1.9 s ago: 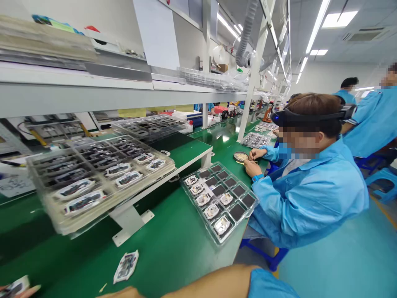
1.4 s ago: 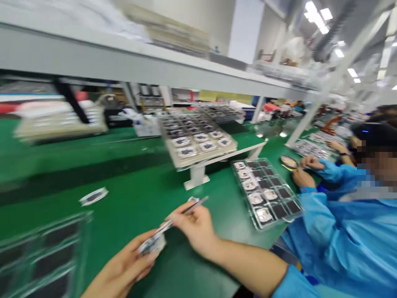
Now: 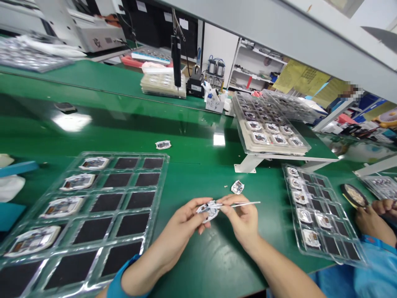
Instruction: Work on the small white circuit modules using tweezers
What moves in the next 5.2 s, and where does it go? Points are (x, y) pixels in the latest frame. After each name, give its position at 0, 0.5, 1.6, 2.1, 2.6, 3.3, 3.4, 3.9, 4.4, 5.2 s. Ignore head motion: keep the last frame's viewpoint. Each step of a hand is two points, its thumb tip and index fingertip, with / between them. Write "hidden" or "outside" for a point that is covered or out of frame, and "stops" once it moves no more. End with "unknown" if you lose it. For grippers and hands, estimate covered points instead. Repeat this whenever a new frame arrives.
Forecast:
right hand: (221, 206)/(222, 205) (222, 204)/(222, 203) (225, 202)/(225, 202) (223, 199)/(224, 200) (224, 199)/(225, 200) (222, 203)/(223, 205) (221, 205)/(221, 205) (219, 202)/(220, 204) (220, 199)/(222, 201) (223, 200)/(224, 201)

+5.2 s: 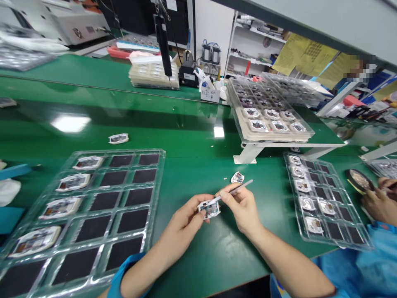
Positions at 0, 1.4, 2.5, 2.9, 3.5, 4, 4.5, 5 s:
metal tweezers: (228, 193) (231, 194) (235, 210) (233, 200) (230, 204) (233, 200) stops
small white circuit module: (210, 208) (206, 210) (202, 215) (205, 215) (204, 216) (205, 214) (202, 215) (204, 211)
left hand: (209, 209)/(215, 201) (205, 198)/(210, 200) (208, 200)/(206, 207) (209, 201)/(209, 210) (210, 201)/(207, 211) (211, 201)/(208, 211) (209, 202)/(207, 211) (209, 200)/(210, 207)
right hand: (220, 193)/(222, 194) (220, 195)/(221, 194) (215, 212)/(213, 212) (219, 202)/(220, 201) (215, 206)/(215, 207) (219, 202)/(220, 203) stops

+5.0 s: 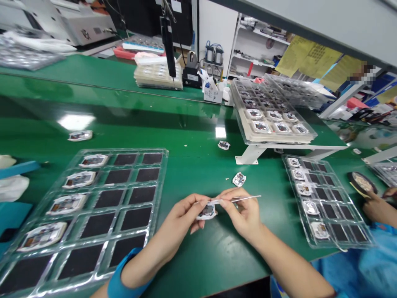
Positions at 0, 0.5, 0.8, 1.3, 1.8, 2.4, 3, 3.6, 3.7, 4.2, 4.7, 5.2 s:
metal tweezers: (234, 199) (232, 202) (231, 201) (242, 193) (238, 203) (227, 205) (214, 205) (238, 198) (247, 192) (237, 196) (231, 205) (233, 193)
small white circuit module: (207, 210) (206, 210) (206, 211) (198, 212) hidden (71, 191) (154, 130) stops
small white circuit module: (224, 145) (224, 145) (224, 145) (224, 145) (224, 145) (224, 145) (224, 145) (217, 174) (221, 195) (216, 212) (210, 210) (211, 207)
left hand: (211, 199)/(212, 206) (210, 204)/(212, 203) (209, 201)/(211, 205) (210, 217)/(208, 202) outside unknown
right hand: (221, 202)/(222, 201) (221, 203)/(221, 204) (220, 204)/(220, 203) (231, 193)/(231, 192) (225, 205)/(225, 204) (214, 207)/(213, 207) (202, 212)/(204, 207) (220, 200)/(223, 199) (230, 194)/(231, 193) (220, 199)/(222, 198) (214, 206)/(216, 207) (221, 195)/(224, 195)

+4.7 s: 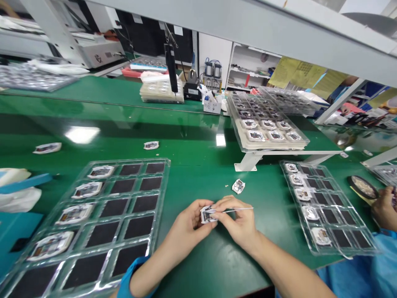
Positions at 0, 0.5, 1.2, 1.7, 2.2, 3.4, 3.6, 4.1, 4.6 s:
metal tweezers: (230, 210) (231, 199) (234, 203) (230, 199) (232, 198) (235, 203) (236, 203) (231, 199) (233, 200)
left hand: (218, 223)/(215, 209) (210, 206)/(211, 206) (210, 205)/(215, 204) (213, 215)/(214, 203) (214, 217)/(215, 204) (215, 205)/(214, 204) (215, 204)/(213, 204) (210, 203)/(215, 205) (211, 203)/(215, 205)
right hand: (214, 212)/(216, 213) (220, 201)/(223, 201) (219, 206)/(222, 206) (221, 200)/(225, 198) (221, 199)/(226, 198) (218, 205)/(221, 206) stops

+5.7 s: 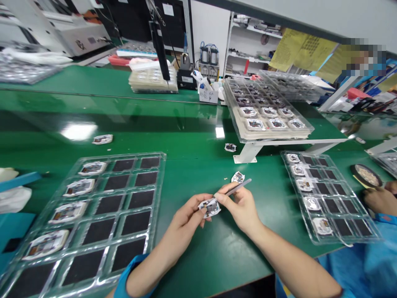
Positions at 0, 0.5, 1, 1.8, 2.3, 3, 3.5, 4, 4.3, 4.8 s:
metal tweezers: (228, 192) (230, 193) (230, 192) (229, 192) (230, 193) (231, 193) (231, 193) (231, 195) (231, 196) (236, 214)
small white circuit module: (210, 207) (210, 207) (211, 208) (210, 207) (211, 208) (210, 208) (209, 208) (207, 210) (207, 212) (202, 215)
left hand: (209, 205)/(214, 200) (208, 205)/(213, 199) (210, 206)/(215, 200) (211, 208)/(214, 200) (211, 210)/(215, 201) (211, 210)/(213, 200) (208, 205)/(213, 200) (206, 199)/(209, 202) (206, 200)/(209, 205) (207, 202)/(208, 207)
right hand: (216, 195)/(219, 194) (216, 195)/(219, 194) (217, 193)/(221, 194) (216, 195)/(220, 195) (217, 194)/(220, 196) (216, 196)/(220, 197) (216, 197)/(220, 196) (216, 199)/(220, 195) (215, 200)/(220, 198) (212, 213)/(211, 216)

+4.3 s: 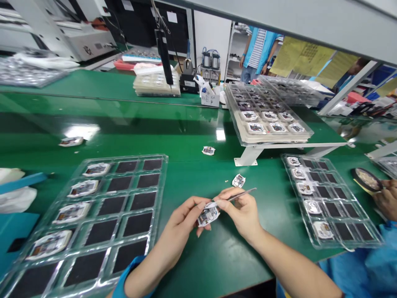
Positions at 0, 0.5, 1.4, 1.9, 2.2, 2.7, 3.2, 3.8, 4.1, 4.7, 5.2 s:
metal tweezers: (232, 198) (237, 216) (231, 197) (234, 198) (233, 201) (231, 199) (230, 203) (238, 198) (239, 202) (239, 203) (247, 197)
small white circuit module: (208, 214) (203, 216) (205, 217) (207, 216) (207, 217) (207, 215) (206, 213) (207, 207) (213, 191) (202, 148) (202, 148)
small white circuit module: (208, 151) (208, 151) (208, 151) (208, 151) (208, 151) (208, 151) (208, 151) (208, 151) (208, 151) (184, 149) (192, 161)
left hand: (207, 201)/(211, 207) (209, 204)/(209, 209) (213, 203)/(211, 212) (214, 203)/(212, 213) (213, 204)/(212, 213) (212, 207)/(213, 208) (210, 206)/(211, 209) (214, 214)/(209, 203) (213, 196)/(215, 187) (191, 146)/(188, 140) (199, 166)/(195, 157)
right hand: (216, 202)/(221, 200) (213, 215)/(213, 217) (217, 203)/(220, 201) (217, 204)/(220, 204) (216, 205)/(219, 206) (218, 202)/(221, 202) (217, 205)/(218, 206) (222, 200)/(223, 198) (223, 202)/(224, 200) (223, 203)/(224, 202) (231, 197)/(232, 196)

